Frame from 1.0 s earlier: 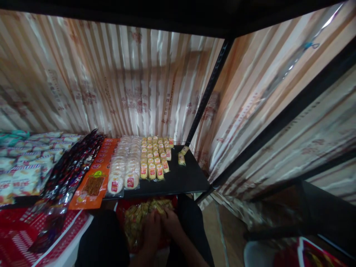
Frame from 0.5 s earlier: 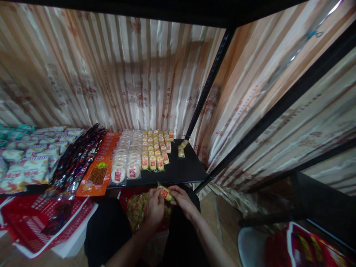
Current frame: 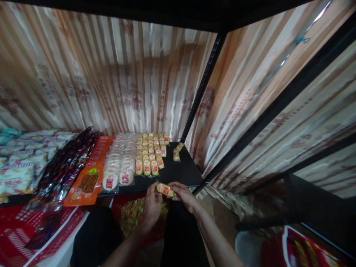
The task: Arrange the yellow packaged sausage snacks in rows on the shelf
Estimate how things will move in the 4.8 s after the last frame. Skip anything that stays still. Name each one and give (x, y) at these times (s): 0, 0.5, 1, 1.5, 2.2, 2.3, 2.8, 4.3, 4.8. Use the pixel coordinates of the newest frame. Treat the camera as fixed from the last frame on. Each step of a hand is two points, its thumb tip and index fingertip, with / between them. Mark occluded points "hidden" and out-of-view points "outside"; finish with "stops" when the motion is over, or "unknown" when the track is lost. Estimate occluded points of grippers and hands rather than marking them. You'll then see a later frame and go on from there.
yellow packaged sausage snack: (165, 190) (169, 178) (174, 160) (175, 150) (173, 141) (172, 141) (168, 141) stops
left hand: (157, 193)/(157, 183) (165, 176)/(164, 169) (171, 164)/(170, 157) (176, 155)/(174, 151) (176, 148)/(173, 145) stops
right hand: (169, 188)/(168, 187) (173, 179)/(170, 177) (175, 164)/(173, 163) (175, 153)/(175, 153) (174, 145)/(172, 145) (173, 145)/(172, 144) (170, 146)/(169, 146) stops

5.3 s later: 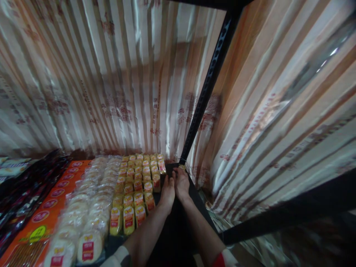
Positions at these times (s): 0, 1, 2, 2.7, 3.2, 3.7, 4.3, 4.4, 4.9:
yellow packaged sausage snack: hidden (177, 191) (175, 213) (174, 213) (169, 195) (159, 187) stops
left hand: (172, 177)/(169, 174) (174, 198)/(176, 190) (165, 212)/(163, 196) (169, 227)/(169, 222) (167, 219)/(167, 206) unknown
right hand: (176, 173)/(174, 170) (180, 199)/(180, 194) (176, 210)/(177, 211) (172, 229)/(173, 220) (168, 204)/(168, 196) (160, 194)/(160, 189) (160, 196)/(159, 192) (160, 196)/(160, 193) (163, 185)/(162, 180)

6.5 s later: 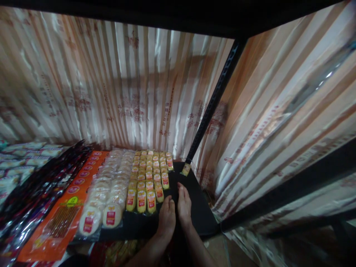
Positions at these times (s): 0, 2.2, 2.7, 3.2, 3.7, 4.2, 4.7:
yellow packaged sausage snack: hidden hidden hidden outside outside (137, 255) (157, 231)

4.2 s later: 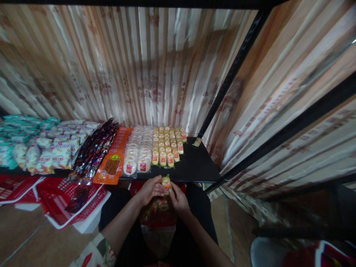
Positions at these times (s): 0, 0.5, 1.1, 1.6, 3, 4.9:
yellow packaged sausage snack: (166, 184) (177, 175) (186, 169) (189, 163) (183, 153) (181, 153)
left hand: (162, 175)/(166, 185) (181, 174)/(178, 175) (187, 170)/(185, 169) (186, 165)/(185, 161) (183, 165)/(181, 160) (184, 164)/(180, 160)
right hand: (170, 189)/(167, 182) (182, 180)/(178, 175) (185, 176)/(187, 169) (188, 166)/(189, 162) (184, 155)/(184, 154) unknown

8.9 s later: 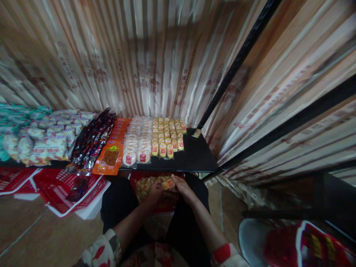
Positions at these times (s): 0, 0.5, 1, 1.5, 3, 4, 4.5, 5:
yellow packaged sausage snack: (167, 184) (170, 180) (174, 173) (181, 165) (178, 151) stops
left hand: (165, 186)/(164, 184) (165, 178)/(166, 175) (171, 171)/(172, 166) (180, 163)/(180, 159) (170, 167)/(174, 161) (170, 167)/(173, 159) (175, 167)/(179, 160) (171, 138)/(172, 131)
right hand: (171, 175)/(169, 181) (177, 174)/(172, 177) (181, 175)/(176, 170) (180, 171)/(182, 166) (179, 153)/(180, 151) stops

